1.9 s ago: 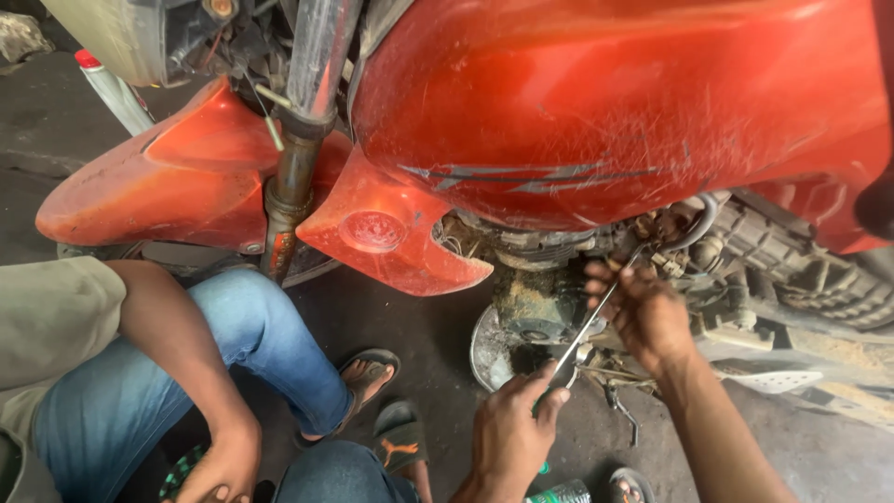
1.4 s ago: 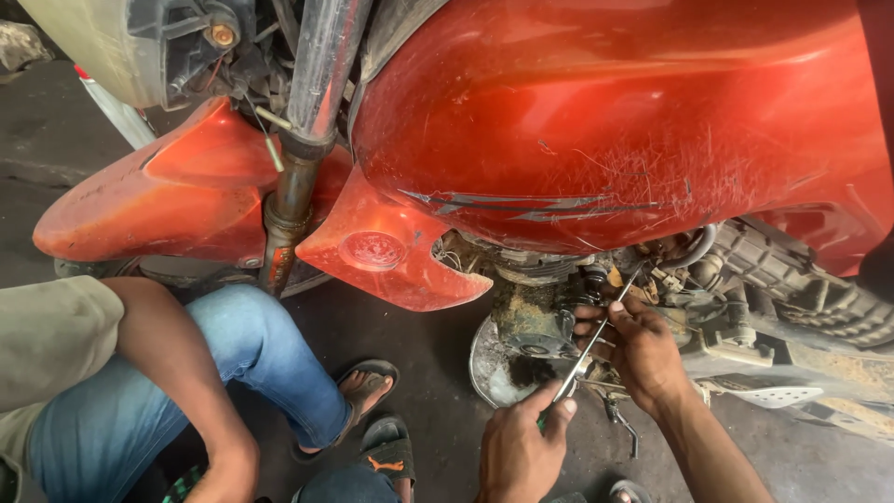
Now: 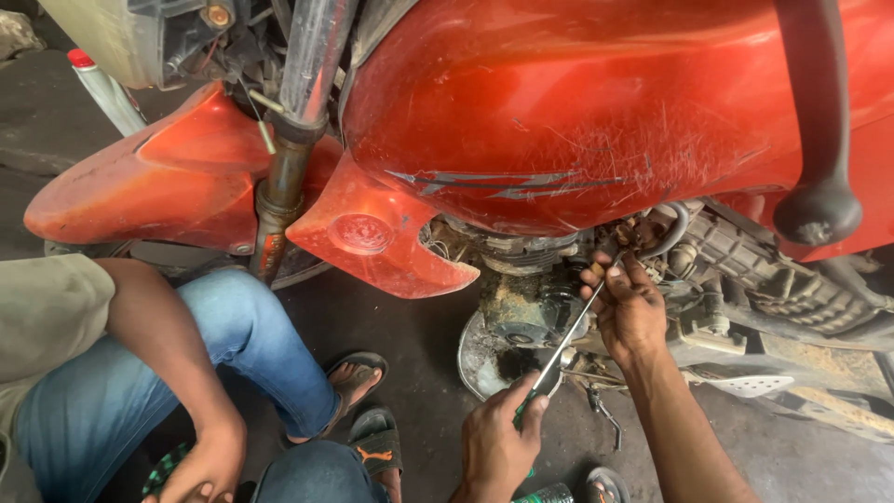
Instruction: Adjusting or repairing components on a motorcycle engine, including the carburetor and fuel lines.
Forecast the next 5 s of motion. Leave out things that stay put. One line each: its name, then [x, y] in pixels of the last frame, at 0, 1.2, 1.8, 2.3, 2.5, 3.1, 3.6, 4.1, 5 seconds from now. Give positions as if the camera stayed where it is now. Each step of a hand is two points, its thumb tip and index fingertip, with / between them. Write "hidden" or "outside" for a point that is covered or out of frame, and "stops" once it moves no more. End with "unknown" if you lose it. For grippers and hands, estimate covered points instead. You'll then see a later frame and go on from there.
long screwdriver with green handle: [566, 344] [574, 331] [568, 352] [573, 351] [577, 344] [572, 348] [569, 350] [575, 348] [572, 367]
left hand: [540, 399]/[532, 373] [542, 383]/[552, 384] [553, 398]/[544, 380] [560, 402]/[548, 381] [563, 402]/[550, 383] [555, 407]/[544, 384] [554, 407]/[545, 393] [562, 410]/[551, 383] [566, 412]/[553, 396]
right hand: [615, 272]/[619, 248] [569, 341]/[561, 322] [615, 270]/[617, 249] [623, 268]/[623, 240] [621, 269]/[622, 237] [615, 271]/[616, 239] [613, 271]/[612, 241] [621, 267]/[619, 246] [625, 273]/[631, 263]

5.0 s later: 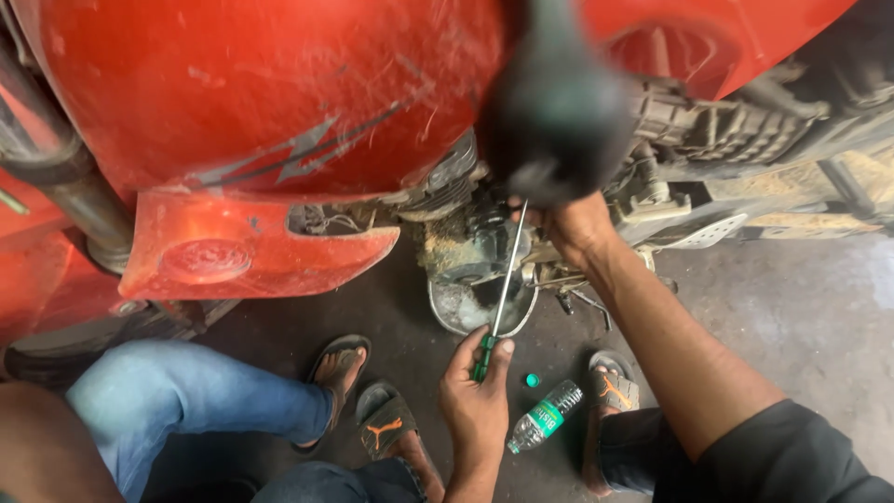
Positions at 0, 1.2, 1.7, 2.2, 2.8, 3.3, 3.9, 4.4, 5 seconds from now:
long screwdriver with green handle: [504, 293] [515, 262] [520, 264] [529, 276] [533, 288] [546, 305] [518, 319] [502, 262] [463, 253]
left hand: [508, 343]/[494, 329] [511, 322]/[498, 305] [515, 320]/[506, 307] [529, 322]/[529, 317] [531, 320]/[538, 317] [544, 332]/[557, 333] [540, 374]/[544, 343] [516, 330]/[514, 312] [456, 306]/[479, 310]
right hand: [536, 170]/[542, 155] [536, 162]/[524, 154] [541, 161]/[530, 158] [546, 159]/[538, 155] [546, 154]/[538, 153] [555, 169]/[545, 169] [505, 229]/[497, 239] [490, 231]/[484, 240] [456, 260]/[447, 242]

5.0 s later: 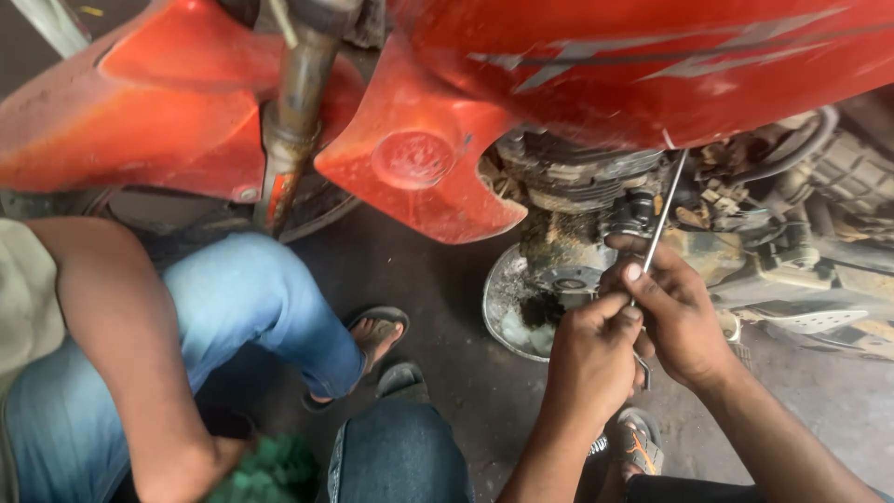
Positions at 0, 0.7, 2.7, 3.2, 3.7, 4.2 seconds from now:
long screwdriver with green handle: [648, 260] [641, 253] [652, 281] [655, 313] [619, 306] [724, 280]
left hand: [637, 309]/[654, 320] [619, 311]/[619, 288] unknown
right hand: [634, 266]/[618, 246] [640, 251]/[627, 246] [635, 298]/[632, 291] [617, 335]/[614, 331] [628, 338]/[618, 333] [731, 275]/[697, 285]

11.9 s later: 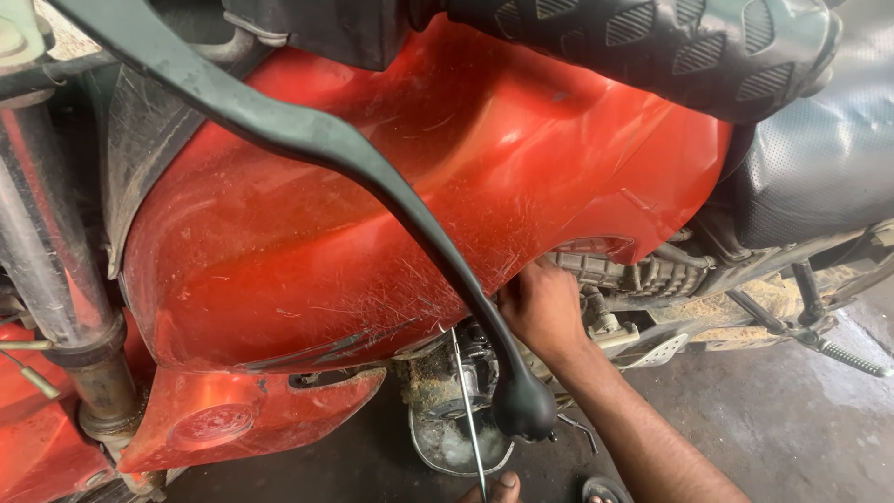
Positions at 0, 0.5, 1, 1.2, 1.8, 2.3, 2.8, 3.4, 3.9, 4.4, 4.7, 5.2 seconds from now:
long screwdriver with green handle: hidden hidden [475, 428] [478, 428] [486, 423] [488, 422] [492, 420] [493, 422] [486, 419] stops
right hand: [511, 280]/[513, 277] [497, 275]/[511, 278] [501, 277]/[509, 279] [492, 279]/[509, 276] [504, 277]/[502, 262] [509, 269]/[508, 288] [504, 271]/[504, 275] [502, 271]/[501, 283] [495, 281]/[509, 267] [493, 284]/[506, 277] [502, 285]/[516, 267] [497, 279]/[515, 261]

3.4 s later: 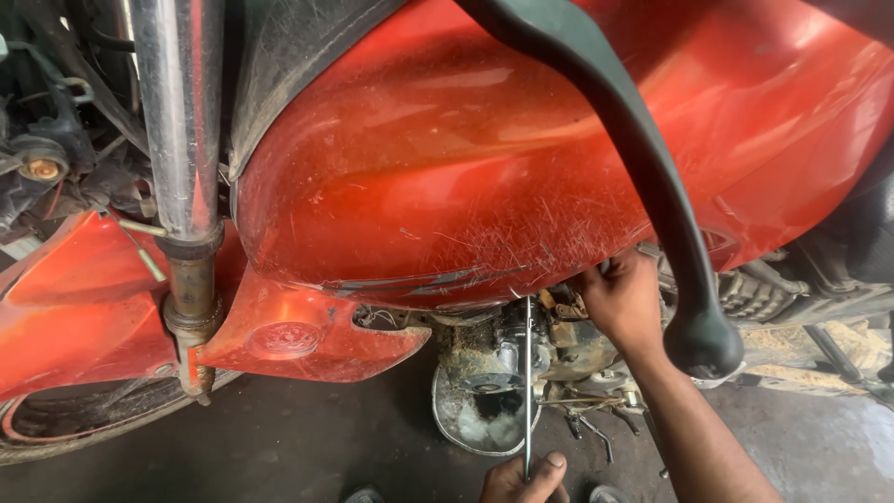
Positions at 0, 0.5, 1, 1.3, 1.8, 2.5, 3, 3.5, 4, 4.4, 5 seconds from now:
long screwdriver with green handle: [528, 405] [523, 400] [522, 395] [524, 395] [528, 396] [537, 398] [553, 392] [548, 385] [559, 393] [565, 394] [569, 397]
left hand: [554, 454]/[549, 491] [556, 452]/[548, 489] [556, 446]/[551, 486] [556, 447]/[551, 487] [560, 447]/[554, 488] [567, 452]/[560, 491] [572, 455]/[568, 487] [570, 451]/[569, 477] [574, 458]/[570, 487] [582, 462]/[576, 491] [582, 464]/[576, 495]
right hand: [580, 259]/[575, 270] [572, 266]/[591, 256] [571, 268]/[585, 265] [577, 273]/[596, 258] [575, 264]/[599, 251] [573, 247]/[566, 236] [568, 220]/[579, 197] [586, 247]/[577, 239] [588, 238]/[569, 228] [585, 231]/[568, 226] [574, 231]/[570, 220]

